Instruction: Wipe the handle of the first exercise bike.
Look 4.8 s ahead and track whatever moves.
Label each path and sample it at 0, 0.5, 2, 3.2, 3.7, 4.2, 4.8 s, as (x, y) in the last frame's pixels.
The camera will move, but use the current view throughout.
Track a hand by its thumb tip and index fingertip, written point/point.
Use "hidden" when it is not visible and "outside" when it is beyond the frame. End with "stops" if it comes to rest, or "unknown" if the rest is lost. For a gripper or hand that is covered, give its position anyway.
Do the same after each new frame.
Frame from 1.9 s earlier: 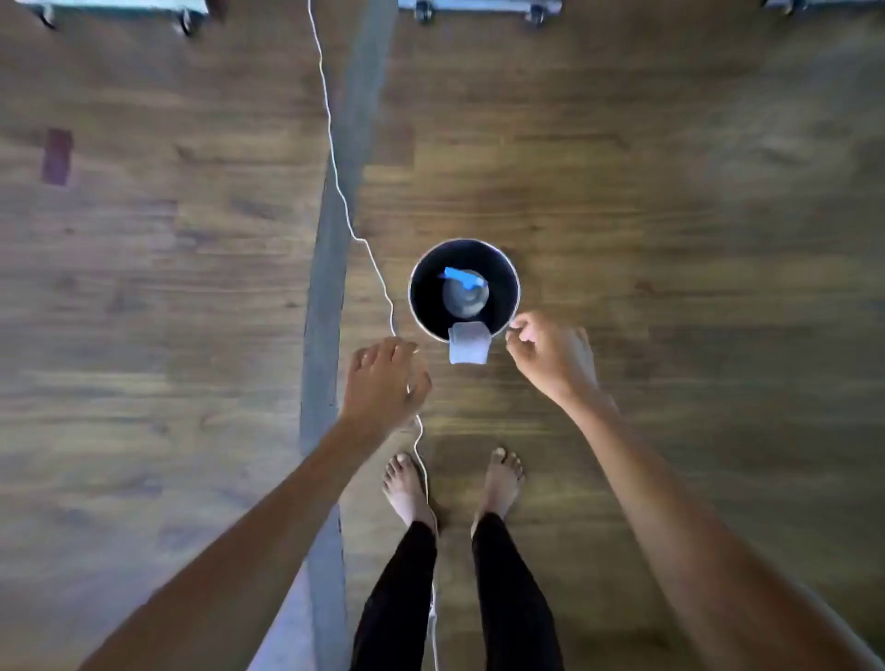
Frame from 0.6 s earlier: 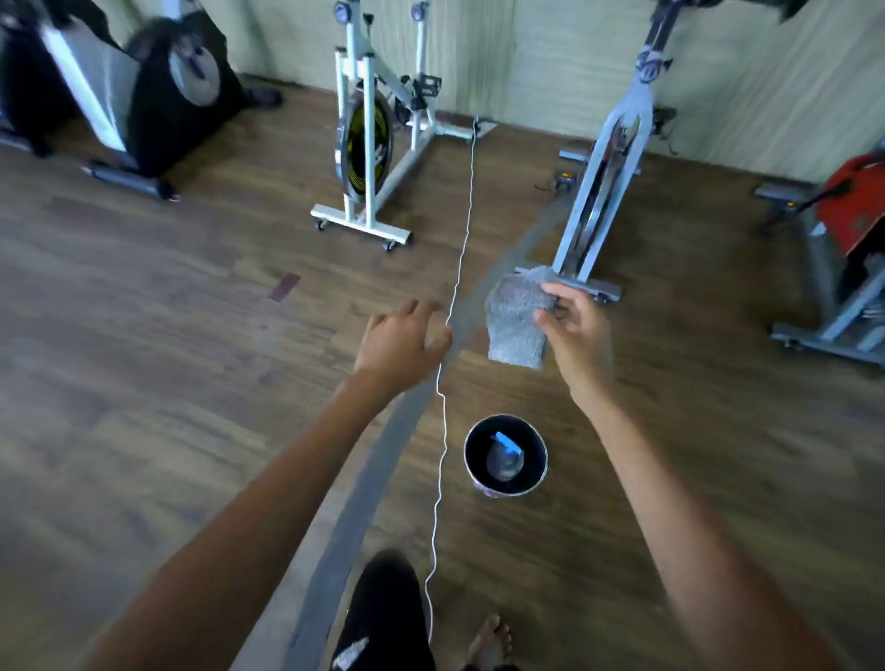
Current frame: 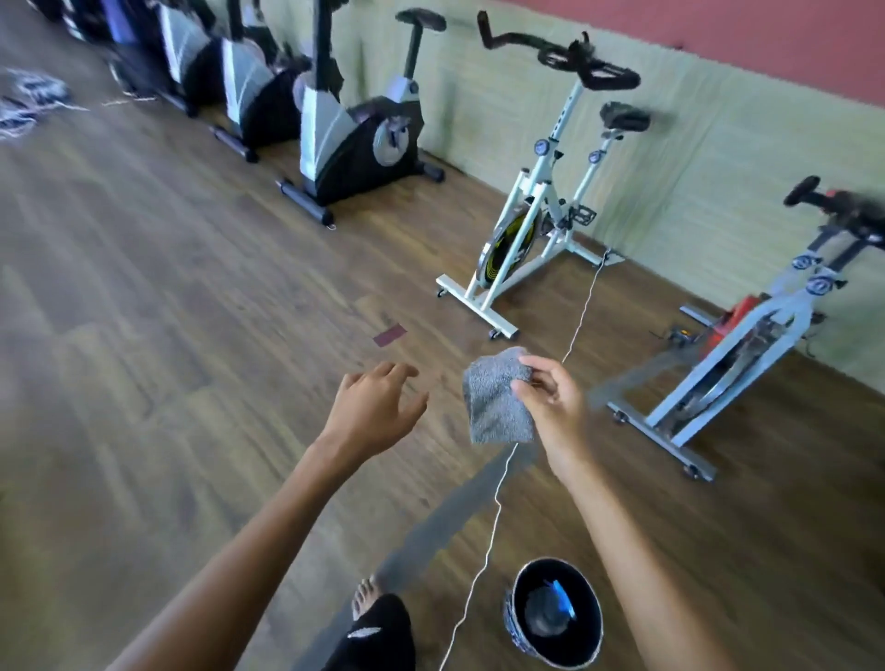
grey cloth: (498, 397) (406, 225) (477, 8) outside (484, 6) (486, 0) (489, 21)
left hand: (424, 390)/(412, 371) (347, 212)/(339, 220) (485, 28)/(493, 37) (498, 36)/(505, 43) stops
right hand: (512, 386)/(517, 361) (414, 220)/(414, 197) (493, 18)/(494, 1) (484, 2)/(491, 7) (490, 1)/(493, 15) (489, 7)/(493, 9) (490, 35)/(495, 30)

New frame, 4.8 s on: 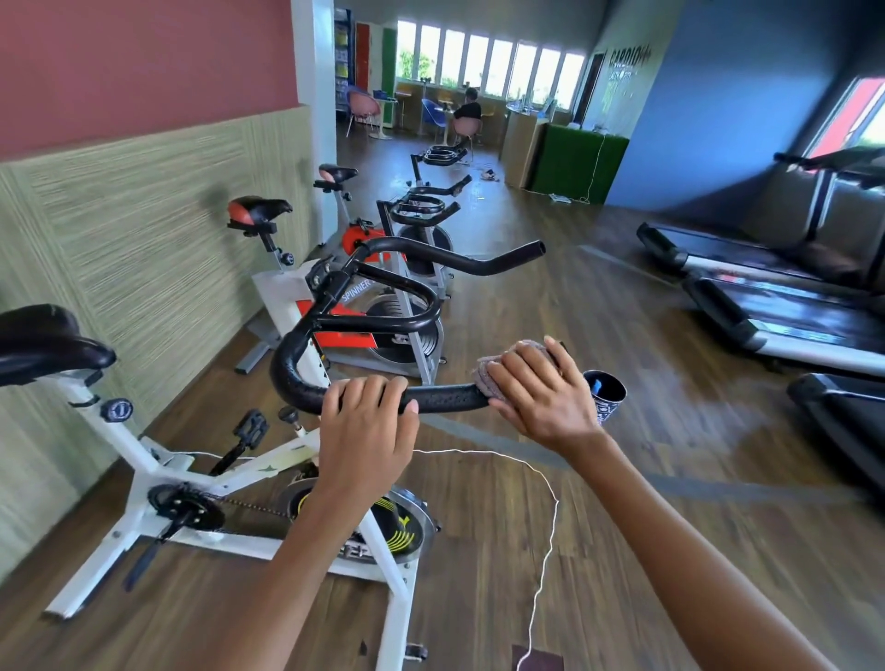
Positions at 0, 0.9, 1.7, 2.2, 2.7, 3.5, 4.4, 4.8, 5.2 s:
grey cloth: (506, 367) hidden (518, 361) (540, 380) (570, 372) (500, 374) (512, 377) (449, 405) (460, 413)
left hand: (405, 400)/(395, 392) (408, 401)/(397, 394) (410, 401)/(398, 390) (414, 423)/(399, 378) (415, 413)/(394, 381) (412, 411)/(390, 382) (409, 417)/(396, 380) (365, 420)/(350, 374) (363, 425)/(354, 378)
right hand: (495, 380)/(505, 358) (485, 363)/(496, 366) (502, 378)/(500, 356) (512, 393)/(561, 372) (537, 382)/(587, 364) (487, 396)/(489, 362) (505, 400)/(512, 354) (446, 421)/(453, 377) (460, 425)/(463, 384)

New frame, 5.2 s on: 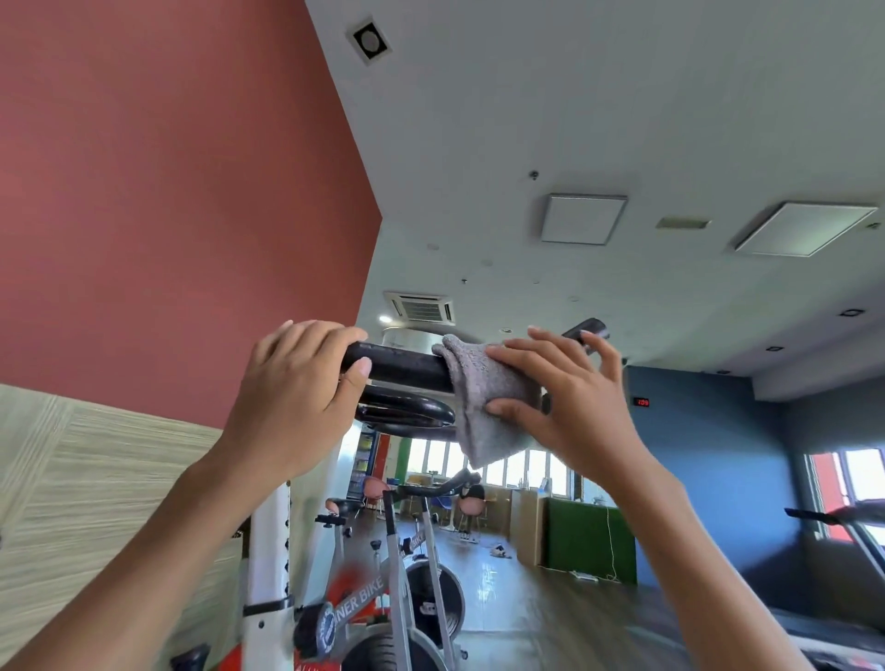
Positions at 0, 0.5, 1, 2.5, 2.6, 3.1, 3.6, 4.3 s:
grey cloth: (487, 397) (441, 397) (461, 365) (357, 355) (381, 357) (384, 345) (354, 347) (276, 359)
left hand: (361, 356)/(359, 342) (426, 360)/(378, 324) (490, 381)/(479, 358) (397, 376)/(372, 328) (433, 386)/(406, 333) (416, 374)/(402, 337) (394, 377)/(386, 333) (274, 362)/(258, 324)
right hand: (488, 400)/(487, 350) (477, 385)/(472, 336) (562, 355)/(540, 338) (540, 358)/(529, 348) (540, 359)/(529, 351) (529, 361)/(530, 346) (482, 372)/(486, 373) (416, 361)/(452, 358)

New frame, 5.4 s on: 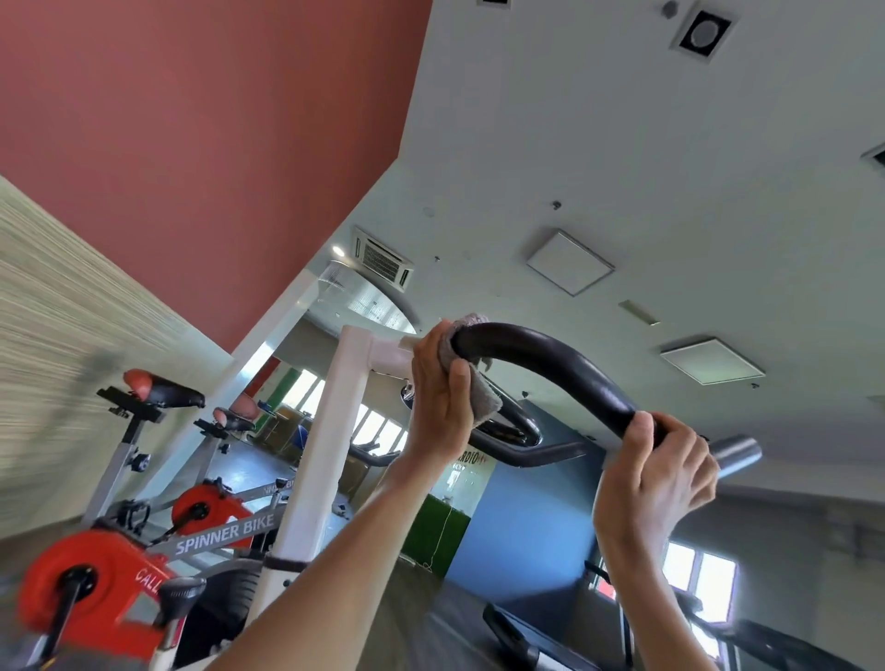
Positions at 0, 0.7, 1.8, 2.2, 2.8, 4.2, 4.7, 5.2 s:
grey cloth: (469, 368) (574, 347) (619, 410) (664, 436) (632, 417) (511, 364) (551, 337) (609, 397)
left hand: (462, 344)/(449, 316) (588, 386)/(592, 335) (636, 396)/(588, 380) (697, 442)/(651, 444) (657, 419)/(612, 418) (527, 341)/(480, 333) (600, 351)/(558, 393) (640, 401)/(594, 404)
right hand: (653, 422)/(641, 421) (685, 445)/(651, 430) (696, 453)/(669, 454) (718, 456)/(691, 445) (721, 445)/(698, 445) (699, 443)/(701, 463) stops

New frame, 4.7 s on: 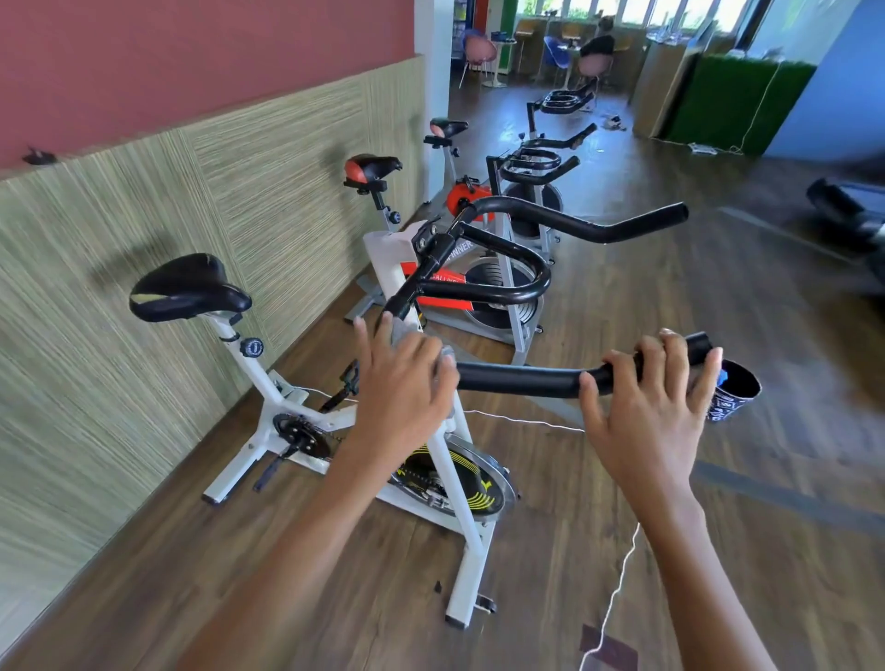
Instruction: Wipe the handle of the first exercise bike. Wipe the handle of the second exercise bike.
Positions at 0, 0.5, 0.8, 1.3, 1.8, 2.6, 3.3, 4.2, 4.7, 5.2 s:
grey cloth: (409, 339) (473, 364) (479, 377) (569, 528) (706, 459) (664, 300) (627, 275) (699, 200) (666, 209) (665, 198)
left hand: (437, 354)/(431, 368) (499, 366)/(472, 360) (494, 350)/(479, 349) (574, 506)/(555, 513) (716, 444)/(689, 449) (668, 289)/(650, 303) (627, 266)/(621, 281) (721, 180)/(705, 208) (659, 212)/(665, 208) (653, 197)/(665, 200)
right hand: (599, 368)/(626, 365) (599, 370)/(624, 369) (599, 377)/(619, 361) (644, 539)/(660, 552) (775, 472)/(781, 488) (697, 277)/(688, 282) (595, 237)/(587, 244) (582, 188)/(573, 203) (575, 215)/(566, 224) (578, 207)/(561, 229)

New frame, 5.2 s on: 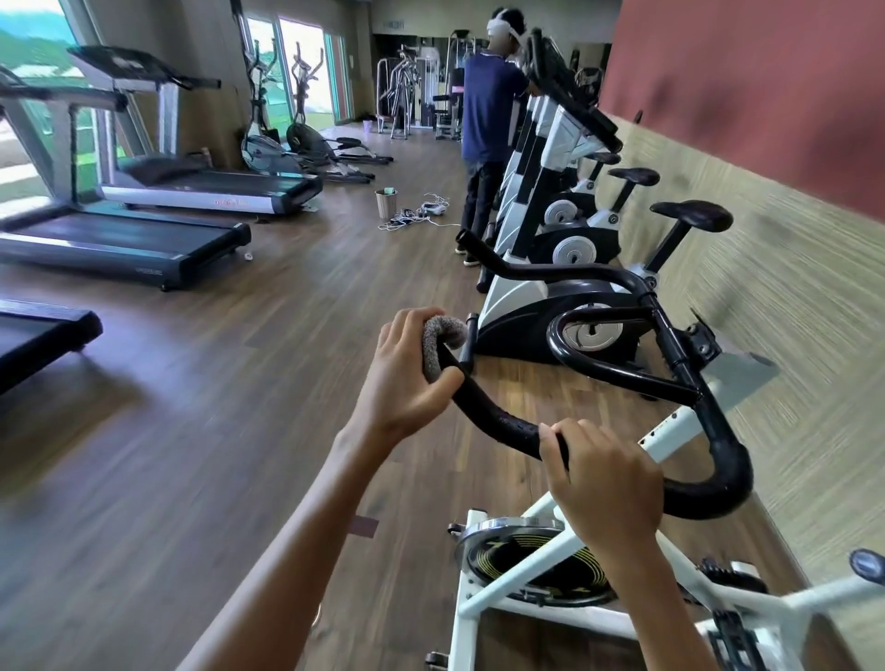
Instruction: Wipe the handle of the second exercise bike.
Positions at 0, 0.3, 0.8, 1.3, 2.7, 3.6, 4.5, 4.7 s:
grey cloth: (441, 342) (440, 330) (449, 353) hidden hidden (466, 391) (414, 387) (446, 432)
left hand: (449, 366)/(449, 325) (457, 315)/(448, 324) (465, 340)/(459, 341) (510, 394)/(485, 383) (512, 406)/(500, 400) (479, 407)/(484, 369) (442, 413)/(395, 363) (472, 446)/(428, 413)
right hand: (553, 423)/(560, 449) (554, 423)/(559, 447) (554, 426)/(561, 455) (556, 433)/(576, 457) (571, 436)/(587, 456) (589, 466)/(601, 451) (577, 477)/(606, 450) (572, 481)/(606, 452)

